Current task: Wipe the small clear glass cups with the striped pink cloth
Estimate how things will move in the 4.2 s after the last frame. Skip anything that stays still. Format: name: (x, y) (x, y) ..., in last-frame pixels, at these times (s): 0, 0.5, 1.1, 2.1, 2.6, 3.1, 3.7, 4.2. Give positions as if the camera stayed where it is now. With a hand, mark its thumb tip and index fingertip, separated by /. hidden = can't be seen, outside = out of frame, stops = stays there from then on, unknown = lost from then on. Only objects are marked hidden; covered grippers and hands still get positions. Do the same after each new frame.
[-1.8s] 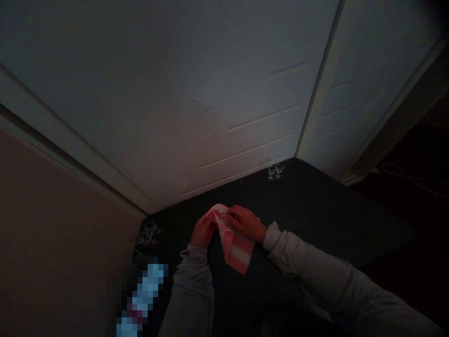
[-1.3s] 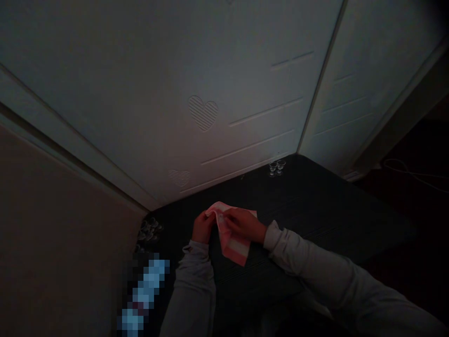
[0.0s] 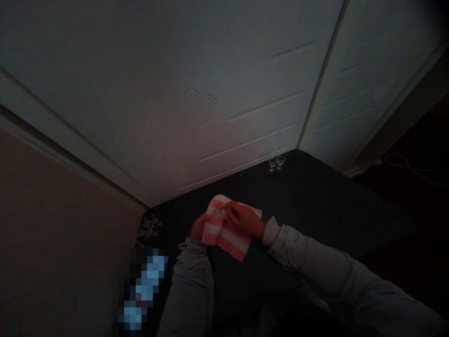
small clear glass cup: (220, 213) (220, 214) (220, 212) (215, 202) (215, 203) (217, 202) (220, 200) (217, 206)
left hand: (213, 216)/(220, 213) (215, 218)/(219, 211) (218, 213)/(220, 207) (210, 209)/(211, 204) (210, 208)/(212, 203) unknown
right hand: (228, 213)/(223, 210) (227, 215)/(219, 212) (229, 209)/(225, 208) (234, 200)/(230, 198) (229, 207)/(227, 202) (229, 202)/(227, 206) (230, 203)/(224, 207) (224, 216)/(221, 213)

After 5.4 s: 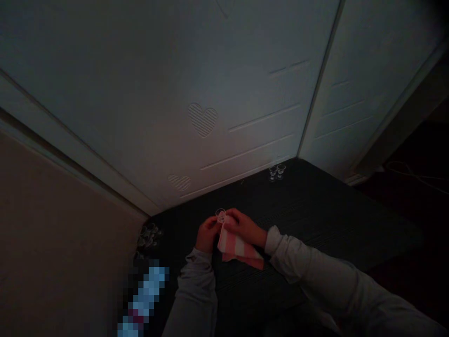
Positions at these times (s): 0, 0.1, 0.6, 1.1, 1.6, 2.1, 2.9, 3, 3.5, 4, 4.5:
pink and white striped cloth: (235, 242) (235, 242) (236, 242) (237, 241) (236, 242) (236, 240) (236, 242) (236, 242) (237, 241) (238, 230) (243, 213)
left hand: (222, 222)/(222, 218) (221, 222)/(222, 218) (223, 223)/(223, 217) (225, 227)/(223, 217) (224, 226)/(224, 218) (223, 224)/(222, 212) (223, 225)/(221, 219) (222, 225)/(221, 218) (220, 221)/(218, 213) (212, 217)/(211, 215) (220, 221)/(217, 213)
right hand: (226, 226)/(223, 216) (226, 226)/(223, 216) (228, 223)/(225, 216) (228, 221)/(224, 216) (228, 224)/(222, 218) (229, 221)/(225, 218) (228, 224)/(222, 219) (228, 225)/(222, 219) (229, 222)/(226, 218) (234, 210)/(232, 210) (246, 196)/(244, 192)

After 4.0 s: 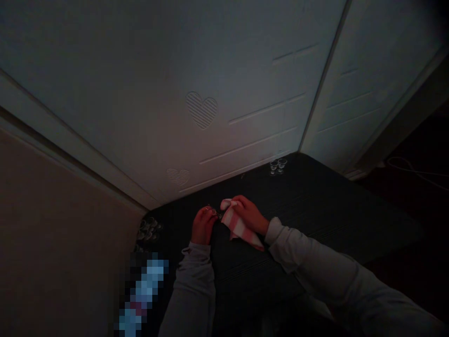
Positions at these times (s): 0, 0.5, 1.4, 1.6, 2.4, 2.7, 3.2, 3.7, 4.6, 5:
pink and white striped cloth: (238, 224) (242, 207) (240, 200) (239, 201) (235, 217) stops
small clear glass cup: (213, 212) (215, 212) (218, 211) (216, 209) (221, 209) (221, 210) (223, 211) stops
left hand: (212, 211)/(211, 209) (220, 215)/(216, 207) (222, 217)/(222, 214) (221, 215)/(221, 213) (222, 216)/(223, 217) (221, 216)/(222, 219) (223, 217)/(223, 220) (228, 222)/(227, 221) stops
right hand: (234, 204)/(231, 204) (246, 190)/(243, 186) (234, 213)/(235, 207) (236, 206)/(235, 204) (233, 205)/(226, 207) (228, 212)/(224, 208) (229, 210)/(226, 211) (231, 206)/(229, 209) (233, 203)/(235, 208) (231, 206)/(233, 206)

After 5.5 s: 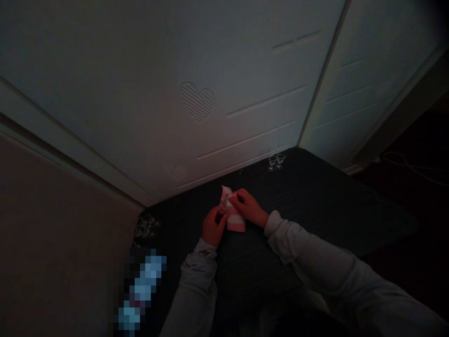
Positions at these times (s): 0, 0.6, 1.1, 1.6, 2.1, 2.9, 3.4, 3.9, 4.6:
left hand: (227, 215)/(225, 210) (226, 214)/(222, 204) (220, 208)/(225, 209) (222, 210)/(223, 207) (224, 213)/(223, 206) (225, 214)/(219, 205) (216, 207)/(216, 204) (220, 211)/(217, 204) (221, 211)/(217, 205)

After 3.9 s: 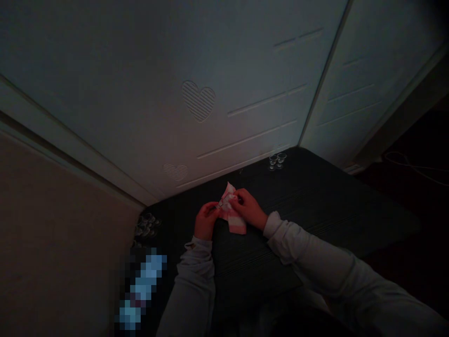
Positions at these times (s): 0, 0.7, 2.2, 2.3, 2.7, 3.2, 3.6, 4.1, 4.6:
pink and white striped cloth: (232, 209) (232, 209) (232, 199) (232, 200) (222, 203) (220, 208) (221, 213) stops
small clear glass cup: (224, 204) (223, 204) (206, 201) (206, 201) (197, 202) (190, 203) (209, 204) stops
left hand: (219, 210)/(216, 204) (220, 210)/(217, 204) (211, 209)/(211, 210) (210, 209)/(210, 210) (199, 209)/(200, 210) (193, 208)/(194, 208) (206, 209)/(206, 206) (212, 212)/(212, 209) (210, 211)/(211, 209)
right hand: (232, 200)/(232, 200) (233, 198)/(233, 201) (255, 181)/(253, 177) (255, 182)/(254, 175) (228, 210)/(226, 208) (218, 243)/(215, 244) (229, 218)/(220, 211) (229, 213)/(225, 202) (228, 219)/(222, 213)

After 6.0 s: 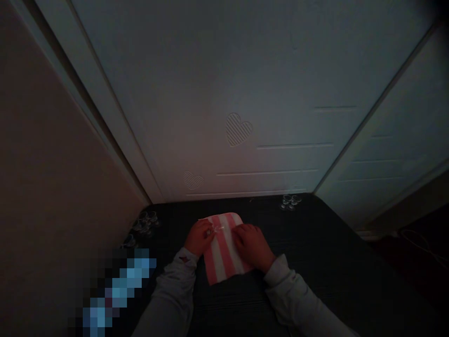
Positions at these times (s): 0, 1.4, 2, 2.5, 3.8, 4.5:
small clear glass cup: (219, 229) (225, 236) (225, 234) (225, 230) (224, 220) (227, 231)
left hand: (215, 233)/(216, 232) (214, 232)/(216, 239) (217, 239)/(222, 237) (219, 237)/(223, 231) (224, 229)/(220, 215) (226, 248)/(224, 233)

